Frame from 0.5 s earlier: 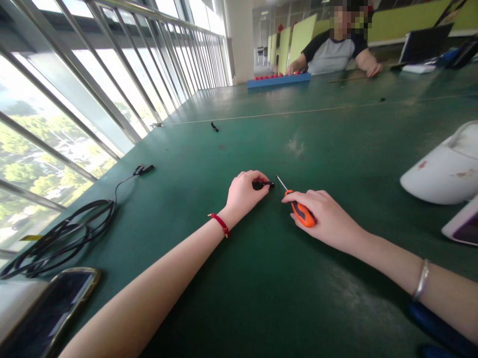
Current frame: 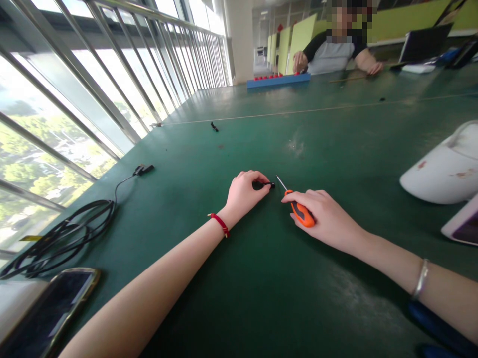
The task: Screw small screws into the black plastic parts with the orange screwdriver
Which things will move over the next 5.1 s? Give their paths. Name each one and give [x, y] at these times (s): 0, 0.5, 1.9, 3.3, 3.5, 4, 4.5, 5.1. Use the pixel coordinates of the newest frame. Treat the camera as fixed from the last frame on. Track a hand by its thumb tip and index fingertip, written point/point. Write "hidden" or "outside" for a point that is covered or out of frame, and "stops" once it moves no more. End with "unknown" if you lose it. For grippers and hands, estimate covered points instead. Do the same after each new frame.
orange and black screwdriver: [297, 207] [296, 207] [305, 200] stops
small black plastic part: [264, 184] [265, 185] [286, 200] [258, 185] [219, 179] [147, 201] stops
left hand: [268, 186]/[268, 185] [269, 185]/[269, 185] [287, 203]/[287, 201] [261, 186]/[262, 187] [224, 182]/[224, 183] [157, 199]/[152, 200] [144, 197]/[139, 197] [148, 198]/[143, 198]

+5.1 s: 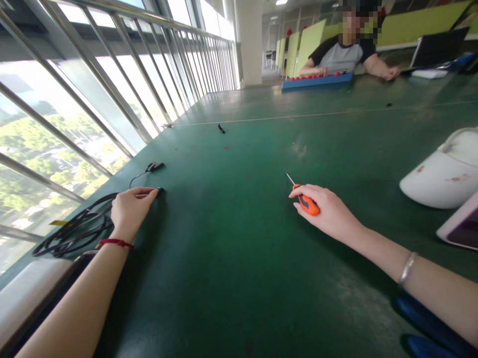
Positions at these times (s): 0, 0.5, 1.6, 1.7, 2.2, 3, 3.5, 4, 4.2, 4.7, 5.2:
orange and black screwdriver: [303, 200] [303, 200] [322, 195] [321, 201] stops
small black plastic part: [157, 192] [158, 192] [270, 185] stops
left hand: [159, 192]/[154, 192] [158, 194]/[154, 194] [272, 187]/[277, 185] [273, 187]/[278, 185] [273, 187]/[278, 185] [274, 187]/[280, 184] [274, 188]/[279, 187] stops
right hand: [297, 206]/[291, 201] [296, 206]/[291, 201] [308, 198]/[310, 187] [309, 202]/[309, 198] [311, 199]/[309, 199] [308, 197]/[314, 182] [307, 196]/[311, 188] [311, 197]/[312, 190] [309, 199]/[317, 178] [305, 199]/[308, 192] [309, 198]/[311, 190]

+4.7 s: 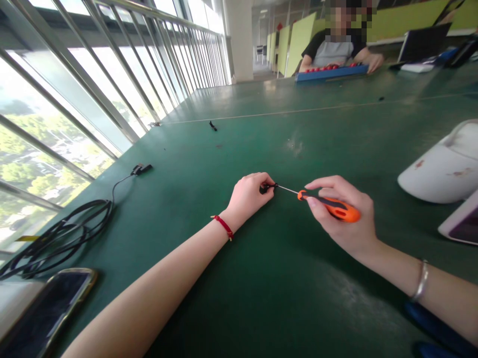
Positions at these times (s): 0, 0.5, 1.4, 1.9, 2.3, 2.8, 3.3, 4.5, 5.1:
right hand: [305, 201]/[308, 194] [309, 200]/[311, 191] [308, 201]/[310, 194] [309, 200]/[315, 181] [307, 198]/[311, 190] [309, 201]/[312, 189] [312, 199]/[316, 186] [308, 202]/[324, 168] [305, 203]/[314, 178]

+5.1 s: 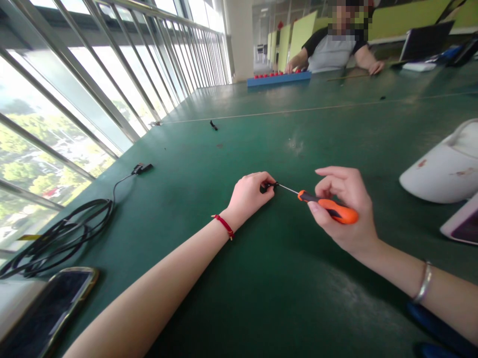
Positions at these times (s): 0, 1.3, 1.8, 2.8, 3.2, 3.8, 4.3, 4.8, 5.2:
orange and black screwdriver: [322, 204] [325, 199] [324, 203] [324, 203] [323, 203] [324, 201] [322, 195] stops
right hand: [307, 203]/[316, 178] [314, 198]/[326, 170] [309, 201]/[317, 178] [306, 200]/[310, 192] [306, 203]/[311, 188] [309, 199]/[312, 191] [312, 198]/[317, 184] [314, 198]/[324, 178] [313, 198]/[322, 178]

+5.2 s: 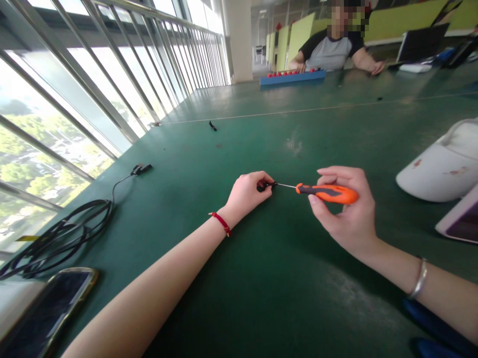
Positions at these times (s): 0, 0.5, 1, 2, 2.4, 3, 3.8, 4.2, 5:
orange and black screwdriver: [320, 191] [322, 193] [321, 201] [321, 201] [322, 196] [321, 202] [320, 202] [321, 203] [323, 190]
right hand: [311, 197]/[319, 177] [309, 200]/[330, 165] [306, 199]/[318, 173] [308, 199]/[319, 174] [310, 198]/[322, 173] [307, 200]/[307, 192] [304, 202]/[305, 190] [305, 200]/[310, 181] [313, 196]/[329, 167]

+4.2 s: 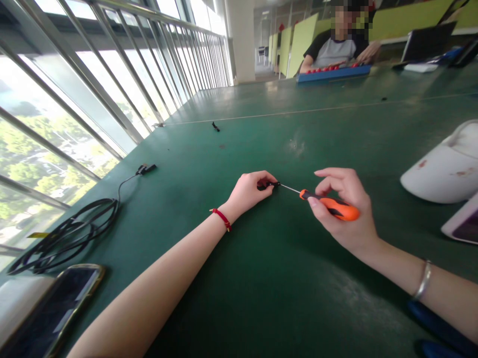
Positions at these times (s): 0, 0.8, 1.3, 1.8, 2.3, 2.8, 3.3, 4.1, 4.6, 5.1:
orange and black screwdriver: [324, 203] [326, 190] [325, 194] [324, 201] stops
right hand: [308, 200]/[314, 182] [316, 196]/[333, 167] [314, 197]/[338, 162] [310, 200]/[327, 168] [309, 200]/[317, 178] [308, 200]/[312, 183] [307, 201]/[310, 194] [308, 201]/[313, 184] [306, 202]/[308, 196] [309, 201]/[311, 192]

